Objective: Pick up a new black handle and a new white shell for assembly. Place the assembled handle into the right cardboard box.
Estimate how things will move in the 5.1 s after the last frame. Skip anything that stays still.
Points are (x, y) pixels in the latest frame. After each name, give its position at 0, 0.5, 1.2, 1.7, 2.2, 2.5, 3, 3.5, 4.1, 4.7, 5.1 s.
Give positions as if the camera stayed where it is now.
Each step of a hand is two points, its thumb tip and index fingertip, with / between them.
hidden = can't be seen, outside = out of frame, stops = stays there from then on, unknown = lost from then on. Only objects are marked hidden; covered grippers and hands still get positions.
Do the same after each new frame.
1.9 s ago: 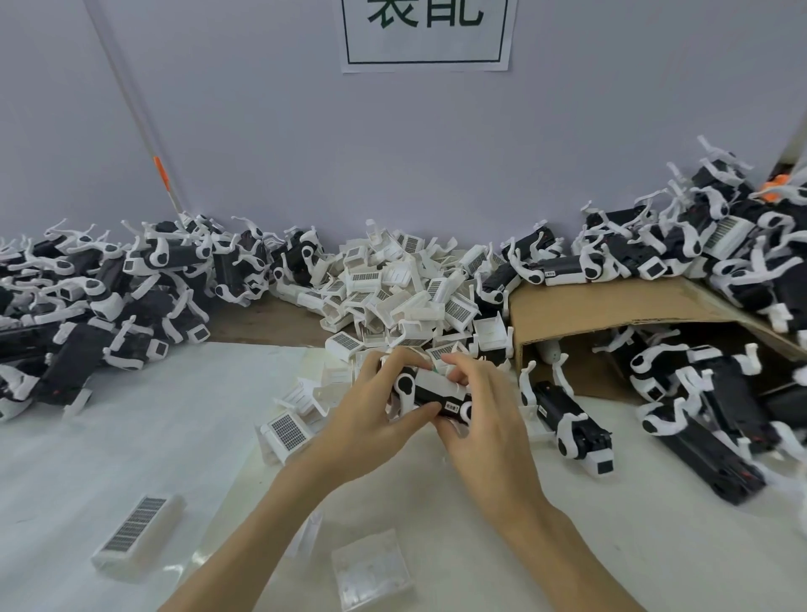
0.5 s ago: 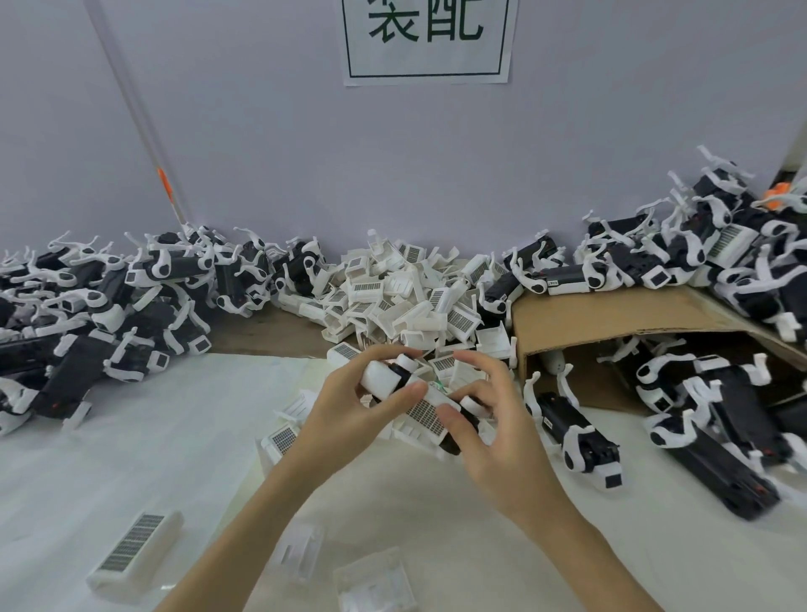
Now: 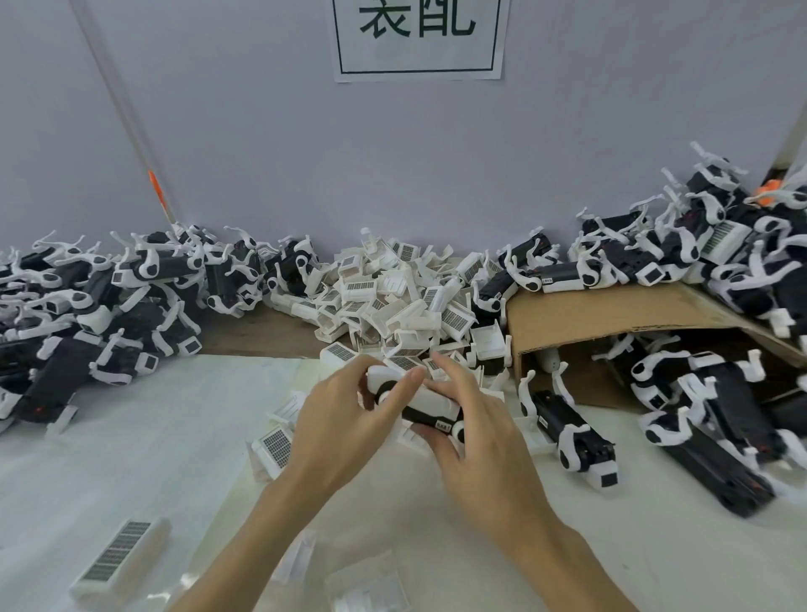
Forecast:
black handle with white legs and shell: (419, 401) (421, 413) (716, 116) hidden hidden hidden hidden hidden hidden hidden hidden
black handle with white legs: (161, 268) (161, 268) (161, 268) (161, 268) (214, 270) (238, 271) (302, 293) (386, 359) (414, 381) (427, 366) (430, 382)
black handle with white legs: hidden hidden hidden hidden hidden hidden hidden (281, 415) (305, 397) stops
left hand: (418, 370)/(395, 390) (422, 364)/(408, 388) (333, 329)/(374, 370) (352, 359)/(361, 373) (247, 288)/(229, 231) (249, 285)/(238, 260) (298, 353)/(305, 356) (367, 359)/(383, 347) (400, 365)/(394, 331) (398, 354)/(383, 330) (380, 428)/(408, 346)
right hand: (414, 429)/(433, 355) (408, 435)/(428, 354) (716, 177)/(654, 202) (466, 383)/(448, 394) (446, 389)/(436, 398) (446, 387)/(435, 400) (447, 388)/(434, 409) (446, 397)/(437, 379) (406, 423)/(431, 363) (463, 360)/(446, 360) (486, 362)/(448, 367)

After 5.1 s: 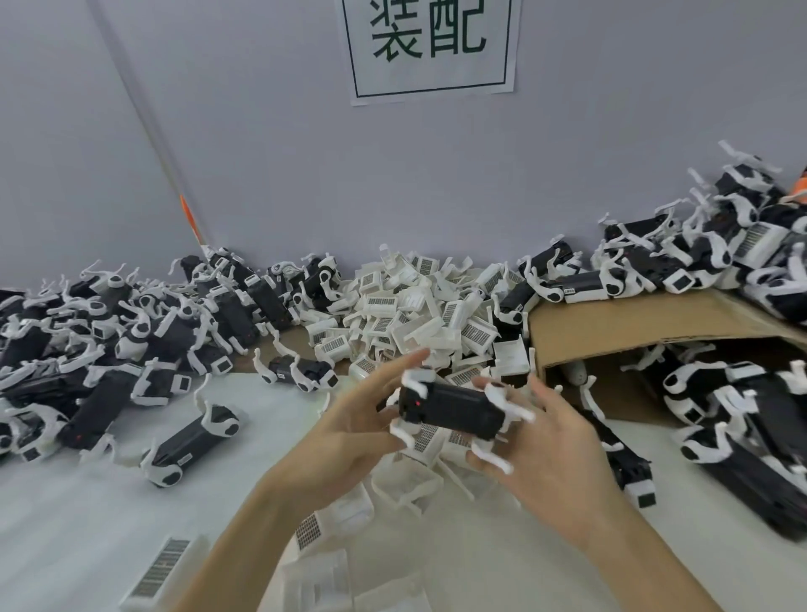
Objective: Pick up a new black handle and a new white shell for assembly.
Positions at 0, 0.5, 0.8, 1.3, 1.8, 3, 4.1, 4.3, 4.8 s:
black handle with white legs: (451, 408) (444, 408) (450, 401) (421, 408) (433, 409) (378, 437) (363, 393) stops
white shell with barcode: hidden hidden hidden hidden (411, 483) hidden (407, 502) (416, 527) (427, 509)
left hand: (404, 448)/(430, 365) (408, 379)/(428, 392) (444, 398)/(452, 370) (407, 372)/(427, 388) (407, 363)/(438, 394) (280, 344)/(361, 381) (323, 343)/(323, 357) (322, 346)/(319, 358) (321, 348)/(317, 353)
right hand: (508, 381)/(471, 385) (473, 408)/(465, 384) (457, 411)/(475, 377) (463, 419)/(449, 364) (448, 441)/(443, 397) (377, 489)/(423, 409) (415, 513)/(414, 438) (418, 505)/(426, 491) (400, 514)/(406, 487)

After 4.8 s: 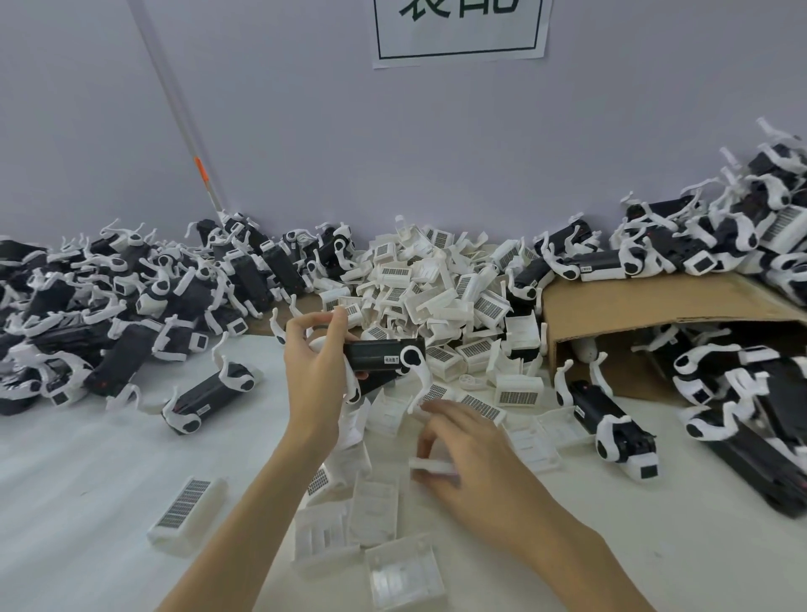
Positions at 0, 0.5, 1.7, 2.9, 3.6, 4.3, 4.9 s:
black handle with white legs: (376, 356) (405, 374) (435, 412) stops
white shell with barcode: (434, 467) (513, 386) (455, 394) (446, 394) stops
left hand: (337, 310)/(333, 316) (373, 313)/(370, 323) (419, 336)/(433, 361) (436, 356)/(421, 380) (446, 375)/(433, 382) (439, 398)/(438, 388) (436, 410)/(439, 389)
right hand: (408, 470)/(415, 446) (491, 383)/(497, 384) (457, 396)/(435, 356) (427, 428)/(452, 361) (426, 428)/(453, 367) (425, 427)/(463, 356) (452, 397)/(450, 365)

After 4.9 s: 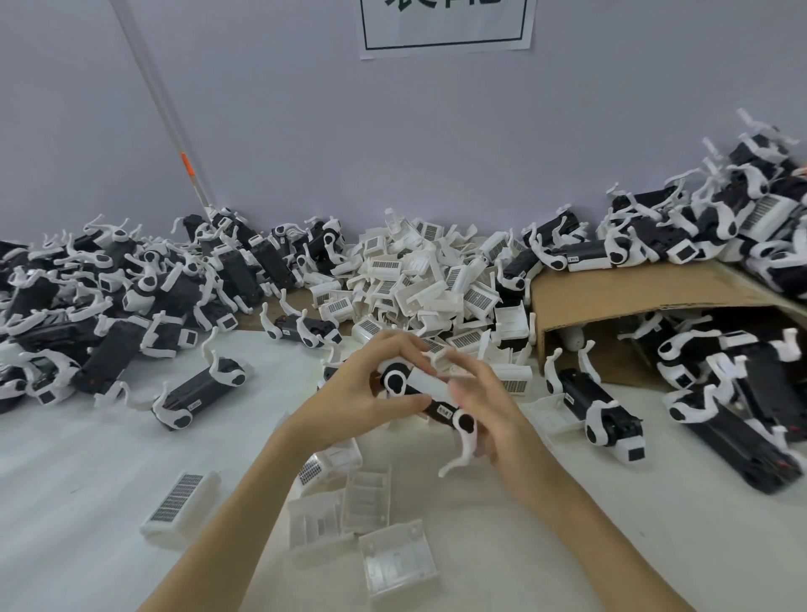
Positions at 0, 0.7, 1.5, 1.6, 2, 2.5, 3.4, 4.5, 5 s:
black handle with white legs: (427, 399) (436, 375) (436, 386) (436, 386) (434, 384) (432, 374) (448, 381) outside hidden
black handle with white legs: (333, 371) (333, 371) (333, 371) (333, 371) (333, 371) (333, 371) (333, 371) (333, 371) (375, 362)
white shell with barcode: (432, 385) (435, 380) (446, 377) (447, 377) (445, 376) (439, 368) (451, 367) hidden hidden
left hand: (427, 399)/(429, 378) (427, 366)/(423, 328) (436, 352)/(428, 343) (436, 348)/(424, 353) (440, 343)/(422, 359) (413, 322)/(401, 360) (468, 411)/(439, 336) (347, 337)/(328, 331) (380, 355)/(351, 358)
right hand: (442, 386)/(440, 355) (435, 396)/(466, 329) (422, 414)/(463, 330) (431, 408)/(471, 325) (431, 400)/(463, 327) (438, 395)/(465, 336) (442, 406)/(444, 368) (666, 170)/(592, 208) (500, 367)/(476, 371)

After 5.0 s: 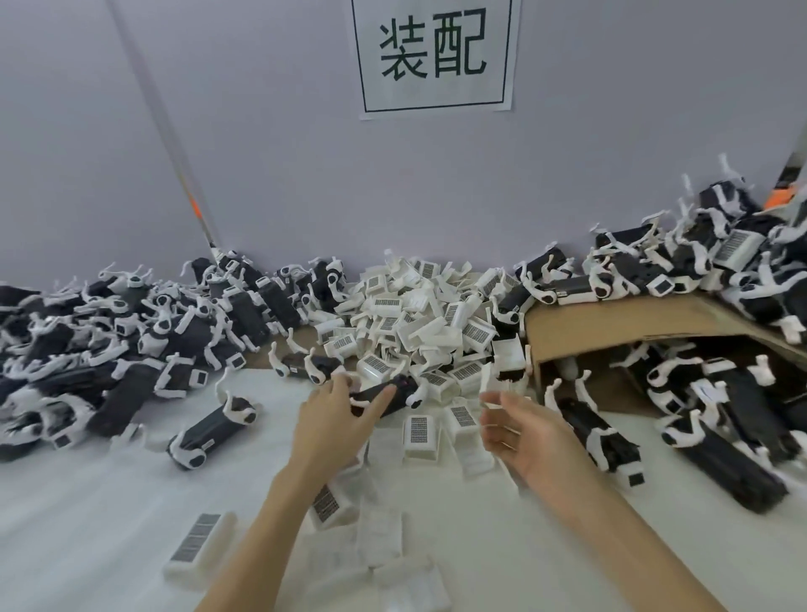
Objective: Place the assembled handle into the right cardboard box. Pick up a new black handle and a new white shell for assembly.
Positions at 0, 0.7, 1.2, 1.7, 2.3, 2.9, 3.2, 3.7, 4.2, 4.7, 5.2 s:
black handle with white legs: (386, 397) (456, 406) (459, 398) (443, 409) (420, 438) (413, 426) (454, 391) (480, 411) (471, 421) (455, 410) (431, 427)
left hand: (386, 389)/(357, 393) (438, 393)/(432, 370) (393, 344)/(435, 368) (410, 376)/(426, 382) (373, 347)/(401, 396) (351, 339)/(393, 374) (433, 377)/(419, 358) (479, 441)/(467, 369) (455, 388)/(456, 387) (455, 381)/(431, 379) (412, 373)/(413, 399)
right hand: (500, 398)/(477, 402) (466, 418)/(479, 386) (484, 409)/(492, 375) (489, 445)/(459, 392) (413, 484)/(440, 391) (414, 474)/(440, 388) (466, 418)/(468, 385) (469, 445)/(467, 395) (462, 447)/(459, 395) (456, 437)/(460, 399) (459, 465)/(443, 401)

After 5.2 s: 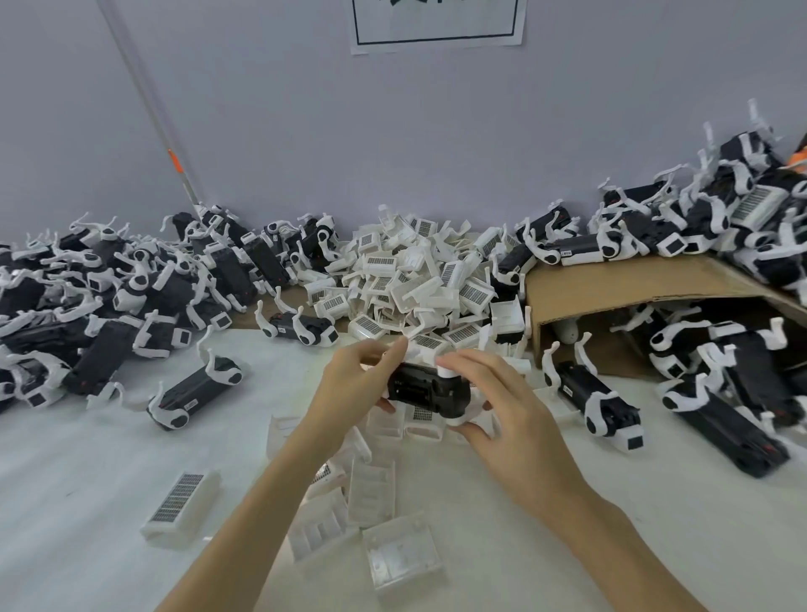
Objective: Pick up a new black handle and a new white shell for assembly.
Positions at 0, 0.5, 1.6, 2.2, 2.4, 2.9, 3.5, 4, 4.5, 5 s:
black handle with white legs: (425, 387) (422, 371) (432, 365) (365, 372) (373, 381) (406, 404) (411, 410) (410, 397) (427, 410) (423, 400)
white shell with barcode: (424, 419) (424, 419) (424, 419) (424, 419) (426, 420) (459, 361) (458, 375) (464, 365) (476, 367) (437, 393)
left hand: (406, 333)/(406, 361) (399, 309)/(406, 327) (392, 313)/(418, 313) (306, 292)/(352, 347) (328, 299)/(364, 354) (431, 342)/(425, 343) (434, 342)/(442, 325) (365, 306)/(396, 330) (376, 302)/(416, 334) (399, 310)/(436, 325)
right hand: (454, 427)/(439, 361) (437, 400)/(485, 318) (441, 403)/(463, 333) (437, 441)/(423, 392) (421, 438)/(427, 412) (481, 362)/(468, 350) (479, 358)/(447, 352) (489, 366)/(459, 344) (450, 393)/(467, 369) (421, 417)/(427, 354)

